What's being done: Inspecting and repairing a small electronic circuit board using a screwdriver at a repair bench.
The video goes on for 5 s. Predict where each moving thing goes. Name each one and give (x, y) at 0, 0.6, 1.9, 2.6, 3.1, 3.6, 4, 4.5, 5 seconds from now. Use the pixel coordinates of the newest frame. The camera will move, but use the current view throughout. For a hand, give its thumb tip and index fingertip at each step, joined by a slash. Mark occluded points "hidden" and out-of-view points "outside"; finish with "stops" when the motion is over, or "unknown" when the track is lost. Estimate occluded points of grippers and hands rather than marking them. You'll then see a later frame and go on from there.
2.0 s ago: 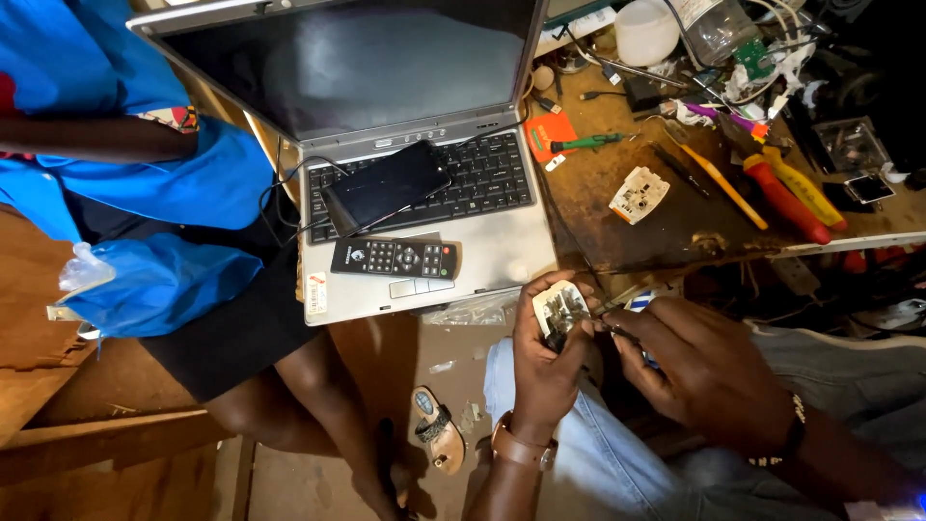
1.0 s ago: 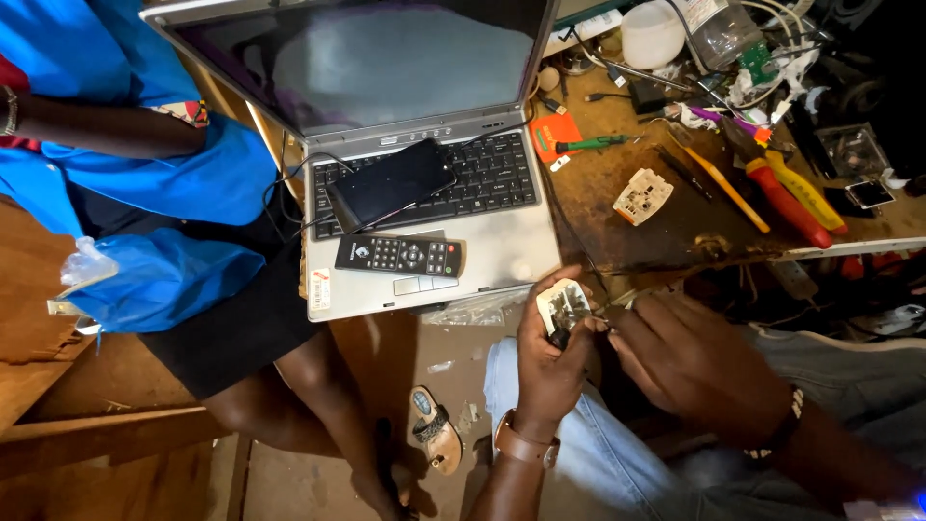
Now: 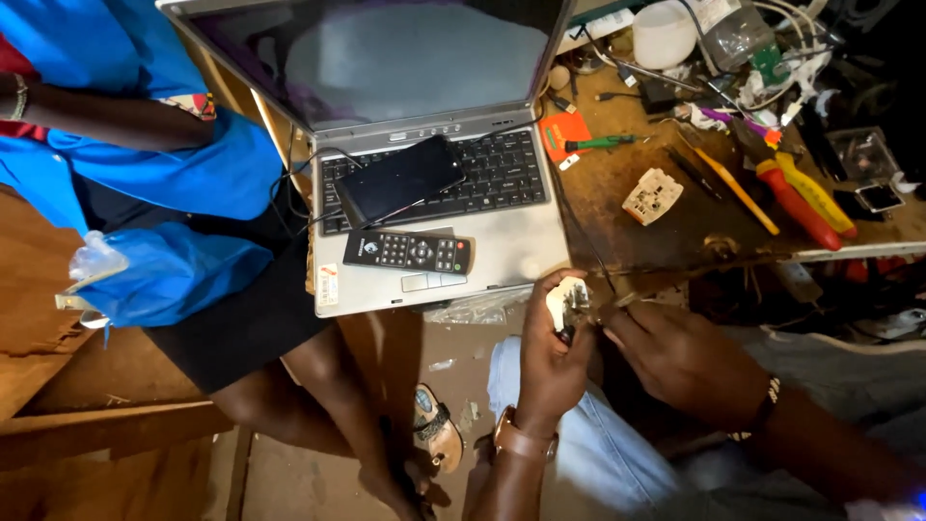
cream plug adapter body with metal contacts: (567, 304) (581, 309) (569, 320) (551, 309) (524, 314) stops
black-handled screwdriver: (602, 326) (619, 329) (605, 336) (576, 323) (577, 325) (574, 322) hidden hidden hidden
left hand: (581, 315)/(578, 273) (589, 320)/(595, 282) (549, 306)/(572, 301) (522, 308)/(537, 292) (506, 303)/(523, 283) (505, 301)/(532, 279) (503, 303)/(528, 280) (505, 302)/(519, 300) (501, 305)/(517, 299)
right hand: (610, 347)/(599, 315) (621, 322)/(624, 352) (611, 351)/(607, 342) (590, 347)/(578, 318) (589, 348)/(588, 343) (594, 350)/(584, 346) (587, 344)/(566, 314) (586, 344)/(574, 322) (576, 362)/(566, 326)

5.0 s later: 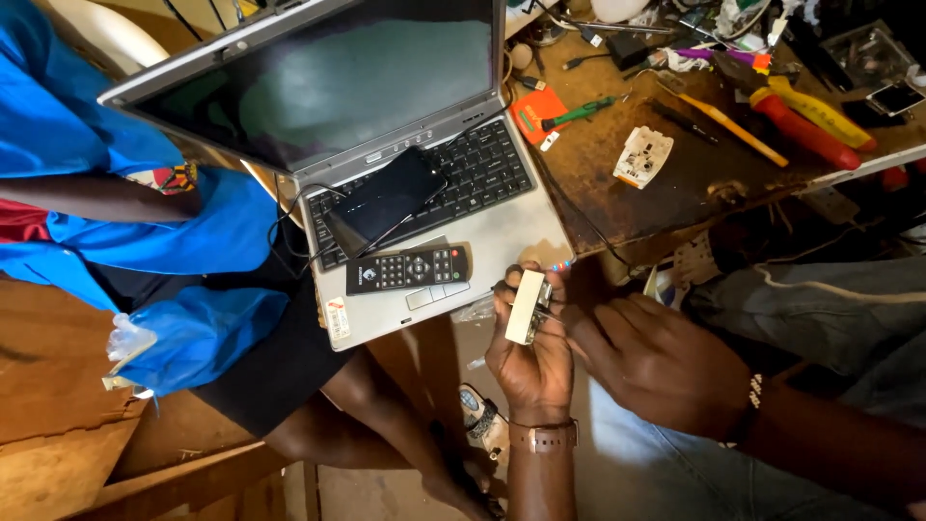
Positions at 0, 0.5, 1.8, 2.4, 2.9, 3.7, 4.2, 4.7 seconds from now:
left hand: (498, 303)/(513, 293) (512, 305)/(529, 281) (490, 296)/(506, 296) (500, 301)/(507, 293) (500, 302)/(507, 280) (499, 298)/(505, 271) stops
right hand: (583, 347)/(565, 312) (581, 340)/(584, 337) (563, 320)/(569, 292) (566, 330)/(563, 315) (558, 331)/(537, 308) (544, 311)/(543, 294) (548, 304)/(536, 289) (549, 308)/(540, 301)

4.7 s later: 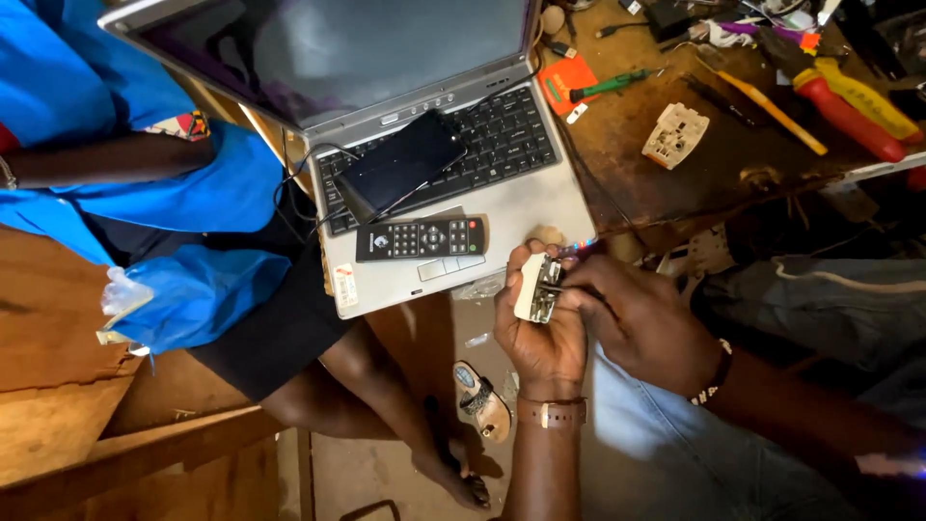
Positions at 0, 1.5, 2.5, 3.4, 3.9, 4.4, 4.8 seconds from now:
cream plug adapter body with metal contacts: (538, 288) (547, 291) (565, 290) (562, 293) (566, 289) (559, 288) (557, 292)
left hand: (516, 280)/(525, 254) (527, 280)/(543, 257) (543, 275)/(569, 257) (537, 277)/(556, 257) (544, 271)/(567, 258) (536, 276)/(557, 248) (538, 275)/(557, 259)
right hand: (576, 295)/(567, 287) (576, 302)/(578, 300) (597, 287)/(589, 294) (614, 321)/(596, 293) (596, 283)/(609, 309) (588, 319)/(586, 304) (598, 324)/(585, 302)

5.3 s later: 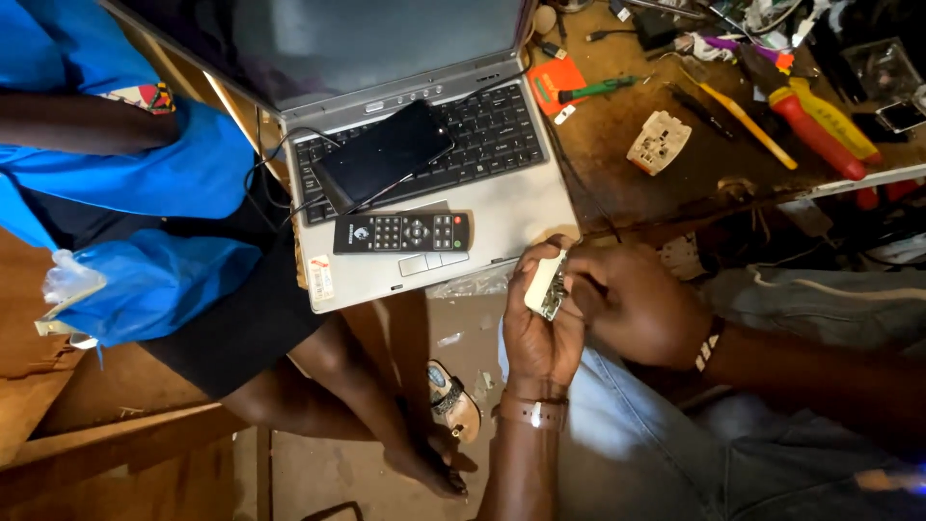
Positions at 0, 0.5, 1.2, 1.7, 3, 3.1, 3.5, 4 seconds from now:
cream plug adapter body with metal contacts: (547, 285) (570, 286) (559, 285) (570, 285) (603, 320) (599, 321) (621, 247) (627, 242)
black-handled screwdriver: hidden hidden hidden (646, 278) (659, 306) (660, 314) (665, 284) (698, 271)
left hand: (532, 266)/(549, 259) (551, 262)/(576, 246) (543, 264)/(559, 251) (529, 268)/(572, 242) (568, 300)/(561, 202) (545, 282)/(564, 208) (638, 276)/(599, 215) (626, 273)/(613, 249)
right hand: (571, 281)/(552, 281) (596, 290)/(600, 282) (573, 281)/(592, 302) (636, 300)/(629, 285) (633, 327)/(611, 282) (629, 335)/(606, 281) (627, 294)/(652, 252) (653, 273)/(654, 259)

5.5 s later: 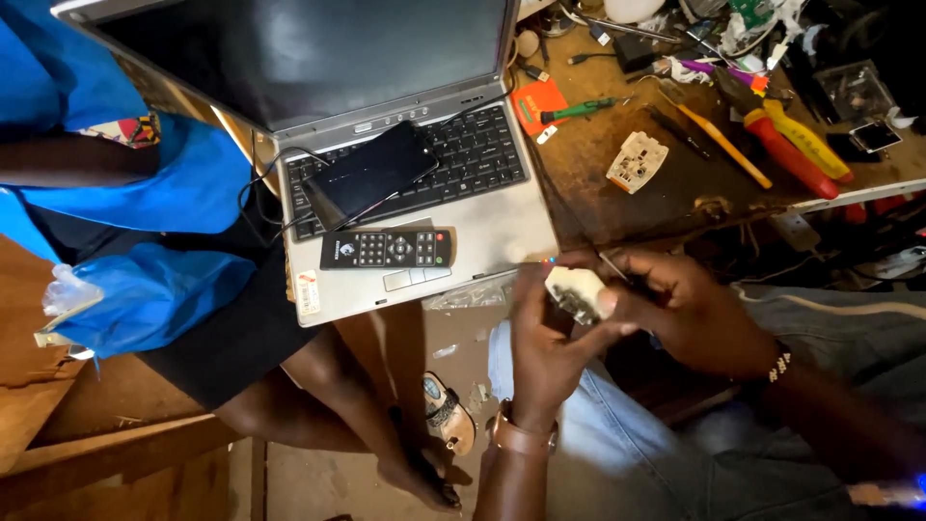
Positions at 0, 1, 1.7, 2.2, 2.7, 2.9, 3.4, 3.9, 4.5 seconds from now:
cream plug adapter body with metal contacts: (577, 294) (579, 302) (581, 301) (571, 302) (571, 306) (571, 307) (559, 310) stops
black-handled screwdriver: (637, 285) (646, 306) (640, 303) (629, 314) (616, 313) (611, 313) (599, 313) stops
left hand: (634, 325)/(587, 268) (541, 283)/(573, 269) (549, 286)/(575, 263) (523, 282)/(554, 255) (529, 284)/(549, 254) (529, 285)/(553, 255) (520, 279)/(576, 292) (539, 300)/(542, 277) (526, 281)/(568, 292)
right hand: (603, 297)/(573, 267) (605, 300)/(585, 273) (596, 295)/(602, 286) (631, 316)/(606, 286) (617, 324)/(589, 301) (614, 323)/(592, 302) (602, 334)/(587, 305) (596, 325)/(602, 322) (574, 320)/(583, 294)

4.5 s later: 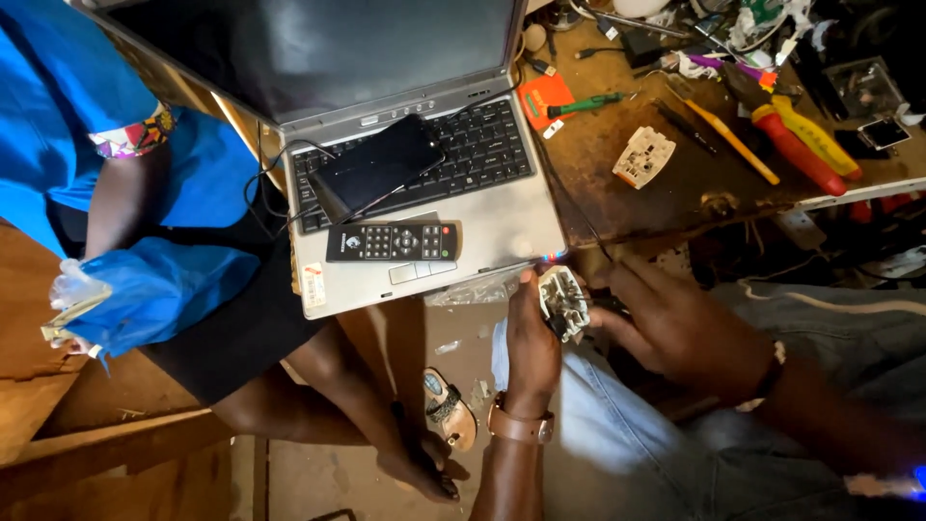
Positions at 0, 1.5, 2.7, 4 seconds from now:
cream plug adapter body with metal contacts: (564, 302) (552, 311) (552, 309) (555, 340)
black-handled screwdriver: (608, 304) (646, 311) (607, 314) hidden
left hand: (529, 272)/(572, 284) (521, 271)/(585, 288) (532, 307)/(571, 274) (590, 380)/(604, 325)
right hand: (578, 309)/(587, 284) (640, 326)/(622, 289) (613, 339)/(594, 308) (624, 341)/(646, 374)

